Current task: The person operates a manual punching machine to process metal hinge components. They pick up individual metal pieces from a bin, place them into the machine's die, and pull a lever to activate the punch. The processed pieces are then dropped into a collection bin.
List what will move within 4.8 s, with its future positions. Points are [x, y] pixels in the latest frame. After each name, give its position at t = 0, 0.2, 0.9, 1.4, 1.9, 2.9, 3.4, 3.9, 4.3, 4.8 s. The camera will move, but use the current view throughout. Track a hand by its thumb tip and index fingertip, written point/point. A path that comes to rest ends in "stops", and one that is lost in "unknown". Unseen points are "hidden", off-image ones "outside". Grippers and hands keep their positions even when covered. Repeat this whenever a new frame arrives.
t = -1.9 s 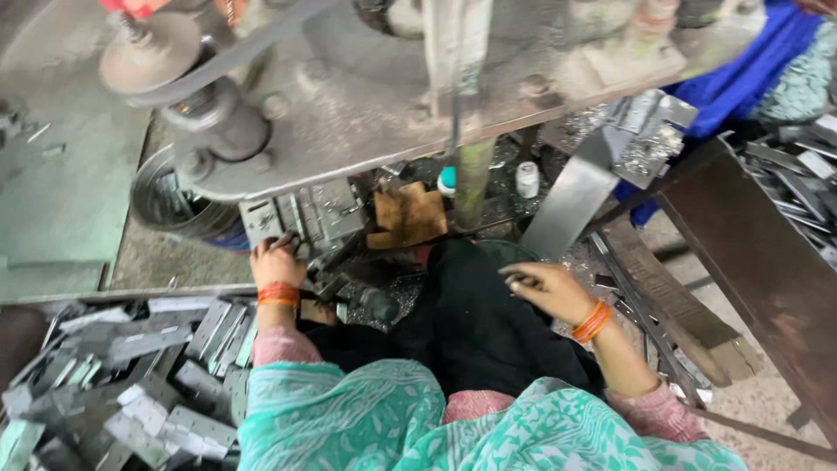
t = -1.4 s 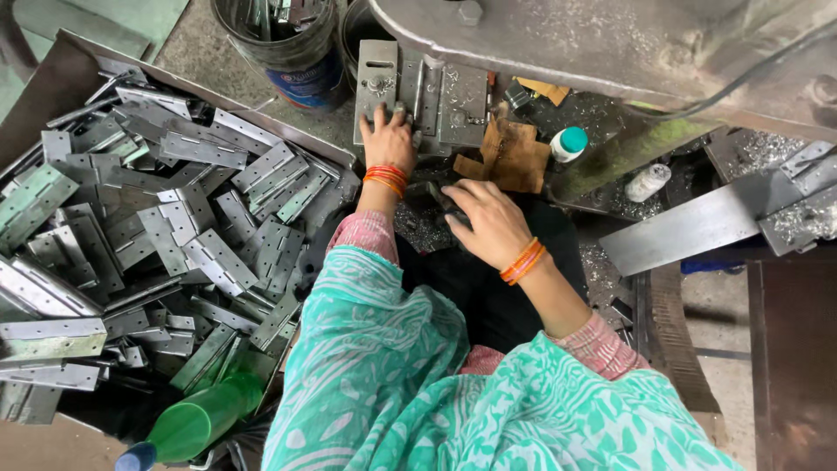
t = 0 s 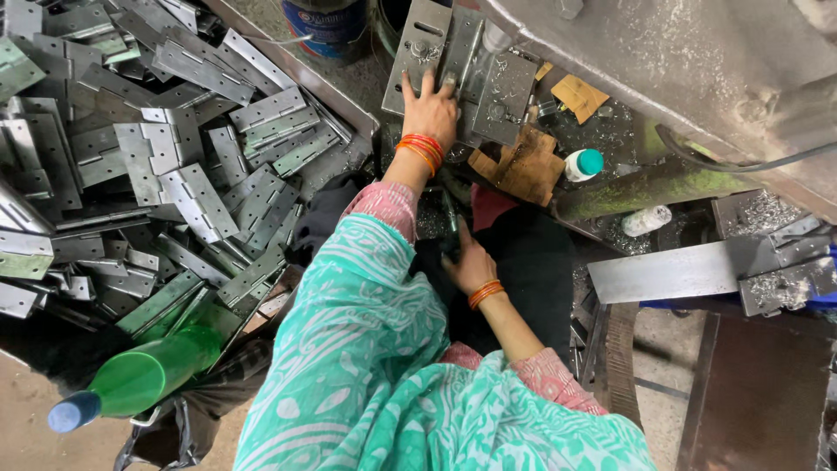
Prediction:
bent metal lever with black grip: [450, 217] [454, 208] [448, 220] [455, 204] [456, 203] [461, 204] [461, 204] [455, 194] [452, 216] [449, 221]
steel butt hinge: [460, 65] [461, 61] [466, 67] [471, 62] [471, 84] [479, 123] [452, 109] [459, 97] [460, 84] [453, 81]
left hand: [452, 111]/[449, 103] [451, 108]/[447, 97] [450, 110]/[445, 103] [449, 109]/[449, 93] [454, 131]/[442, 123] [450, 102]/[455, 85] [426, 110]/[424, 87] [438, 135]/[444, 118] [439, 131]/[445, 112] [439, 119]/[439, 111]
right hand: [443, 260]/[462, 216] [452, 243]/[466, 208] [444, 260]/[461, 220] [455, 239]/[469, 206] [458, 241]/[471, 215] [500, 162]/[509, 144] [457, 167]/[454, 143] [454, 228]/[468, 193] [445, 256]/[462, 212] [444, 255]/[458, 214]

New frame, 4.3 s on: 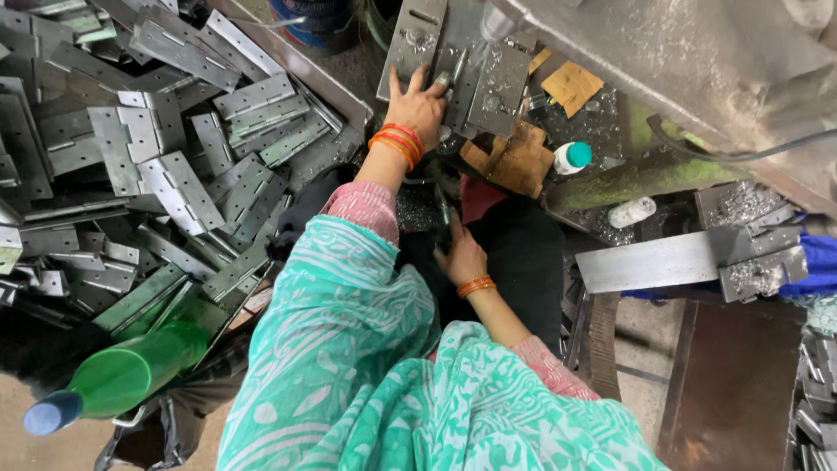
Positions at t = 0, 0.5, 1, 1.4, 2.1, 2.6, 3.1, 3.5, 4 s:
bent metal lever with black grip: [443, 213] [440, 219] [443, 206] [443, 213] [442, 216] [437, 221] [438, 228] [433, 225] [414, 208]
steel butt hinge: [456, 79] [450, 74] [454, 62] [458, 59] [459, 60] [450, 54] [457, 46] [439, 63] [435, 60]
left hand: [432, 126]/[439, 106] [432, 114]/[432, 105] [442, 100]/[442, 93] [450, 98]/[443, 91] [440, 108]/[440, 99] [443, 106]/[437, 94] [451, 95]/[438, 89] [412, 109]/[407, 85] [239, 221]/[234, 210]
right hand: [435, 254]/[454, 210] [434, 253]/[450, 211] [442, 242]/[454, 201] [437, 246]/[452, 202] [439, 246]/[450, 201] [429, 254]/[443, 210] [432, 257]/[443, 213] [427, 256]/[436, 218] [425, 245]/[432, 214]

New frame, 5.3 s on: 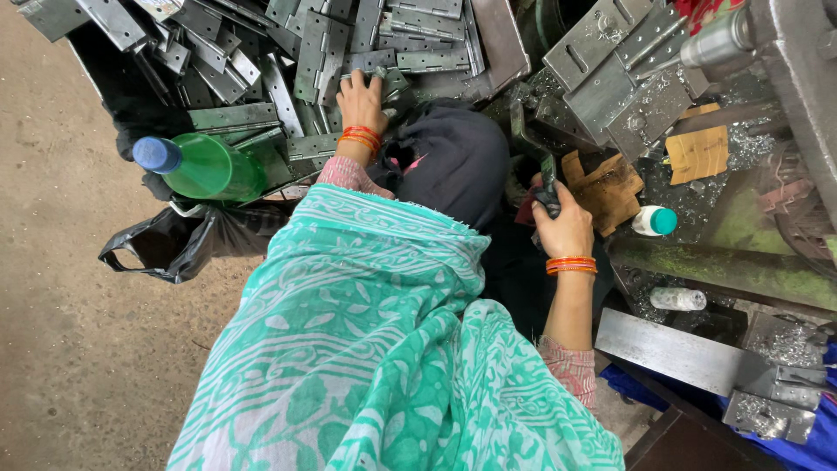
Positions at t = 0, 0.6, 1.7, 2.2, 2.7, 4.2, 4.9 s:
bent metal lever with black grip: [545, 170] [550, 172] [553, 176] [548, 184] [547, 188] [532, 189] [521, 196]
steel butt hinge: [382, 81] [388, 66] [640, 65] [643, 66] [651, 57] [649, 51] [671, 45]
left hand: [383, 110]/[378, 82] [384, 80]/[375, 49] [595, 103]/[592, 101] [595, 101]/[598, 90] [610, 93]/[608, 83] [607, 92]/[603, 81] [623, 79]/[619, 68]
right hand: [535, 203]/[555, 179] [536, 204]/[558, 180] [527, 209]/[570, 177] [523, 213]/[562, 185] [520, 215]/[561, 183] [508, 215]/[542, 191] [495, 223]/[536, 196]

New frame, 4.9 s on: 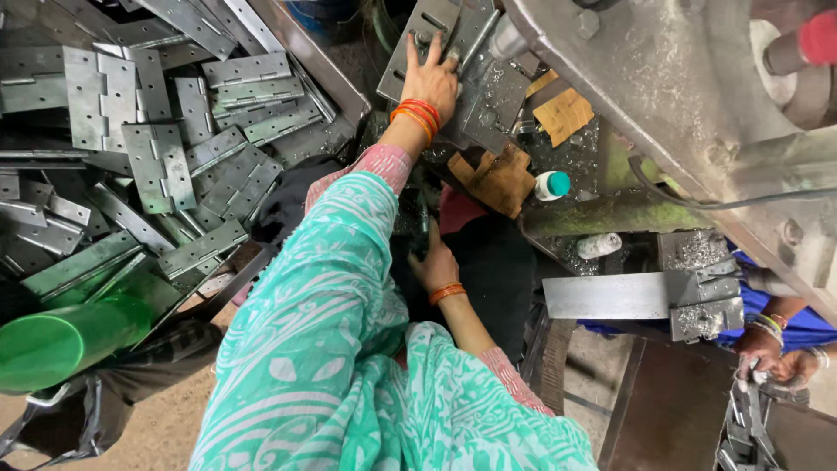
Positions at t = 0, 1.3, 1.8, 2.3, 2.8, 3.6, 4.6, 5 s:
bent metal lever with black grip: [422, 220] [444, 204] [444, 204] [443, 191] [439, 199] [429, 218] [432, 199] [424, 217]
steel butt hinge: [477, 44] [472, 134] [467, 125] [450, 104] [455, 90] [458, 75] [458, 60] [465, 46]
left hand: [454, 87]/[447, 77] [446, 121]/[451, 102] [421, 101]/[431, 68] [430, 141]/[434, 115] [430, 131]/[438, 108] [438, 105]/[436, 99] [440, 100]/[439, 97] [449, 97]/[442, 93]
right hand: [411, 255]/[435, 214] [477, 188]/[498, 161] [487, 164]/[494, 147] [452, 189]/[457, 168] [433, 240]/[456, 194] [418, 250]/[439, 209] [427, 236]/[442, 201] [408, 255]/[428, 217]

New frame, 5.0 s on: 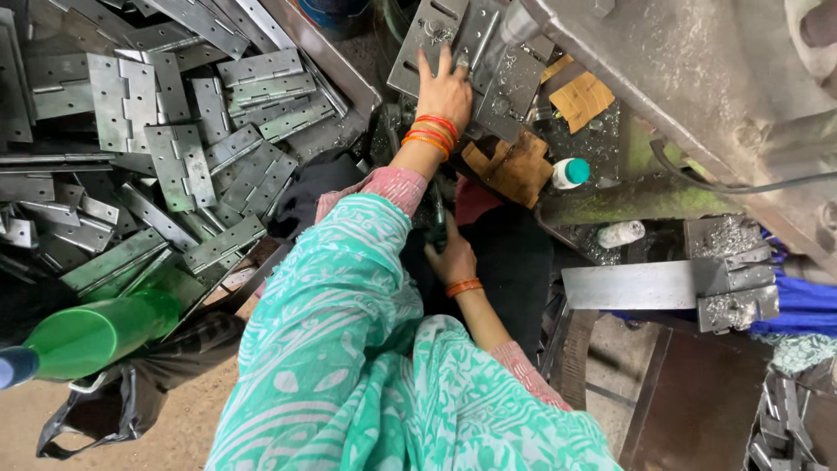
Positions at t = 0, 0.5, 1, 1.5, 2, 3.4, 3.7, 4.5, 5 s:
bent metal lever with black grip: [439, 213] [440, 216] [437, 211] [424, 201] [428, 198] [432, 216] [441, 190] [441, 184] [436, 203]
steel butt hinge: [483, 44] [484, 43] [466, 62] [461, 64] [461, 64] hidden hidden hidden hidden
steel butt hinge: [179, 166] [179, 166] [179, 166] [180, 174] [253, 111] [467, 61] [466, 70] [460, 65] [467, 57]
left hand: [467, 94]/[459, 91] [469, 91]/[458, 85] [431, 100]/[426, 79] [197, 205]/[165, 189] [261, 137]/[233, 115] [455, 119]/[462, 104] [444, 115]/[438, 105] [446, 108]/[437, 100] [449, 104]/[443, 100]
right hand: [425, 249]/[445, 212] [428, 251]/[448, 211] [431, 245]/[442, 216] [431, 245]/[439, 216] [430, 238]/[440, 204] [420, 252]/[442, 209] [440, 224]/[455, 190] [438, 221]/[451, 182] [428, 236]/[446, 196]

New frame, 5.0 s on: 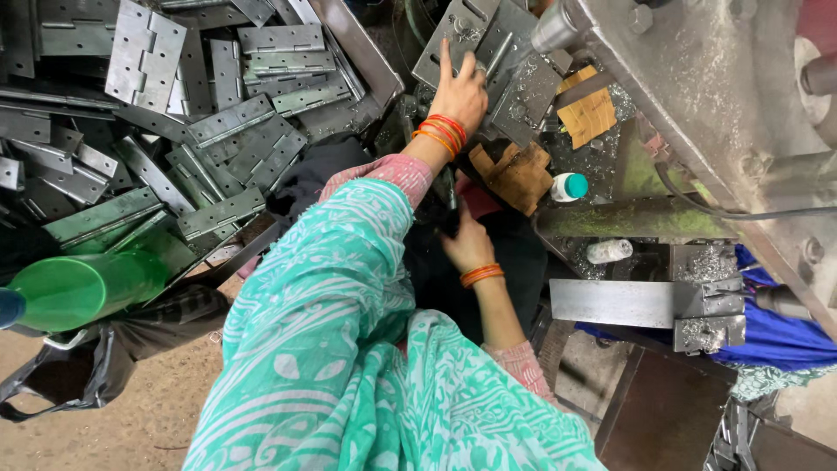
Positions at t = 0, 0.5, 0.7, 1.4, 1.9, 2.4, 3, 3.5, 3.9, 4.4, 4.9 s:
bent metal lever with black grip: [451, 199] [437, 218] [445, 206] [434, 215] [456, 186] [461, 185] [463, 184] [463, 184] [464, 185] [460, 190] [474, 211]
steel butt hinge: [498, 58] [498, 56] [507, 49] [504, 38] [498, 73] [495, 104] [524, 101] [492, 91] [496, 86] [501, 87] [534, 88]
left hand: [479, 101]/[473, 96] [485, 94]/[478, 91] [485, 98]/[478, 89] [482, 85]/[477, 78] [465, 124]/[460, 115] [471, 134]/[465, 123] [475, 94]/[487, 82] [462, 141]/[462, 114] [461, 124]/[472, 109] [461, 122]/[474, 105] [477, 120]/[493, 108]
right hand: [440, 230]/[463, 192] [421, 246]/[445, 207] [432, 237]/[457, 197] [417, 249]/[446, 211] [454, 216]/[469, 189] [455, 205]/[473, 185] [525, 147]/[531, 142] [476, 157]/[481, 127] [454, 229]/[468, 193] [449, 232]/[462, 204] [456, 253]/[470, 225]

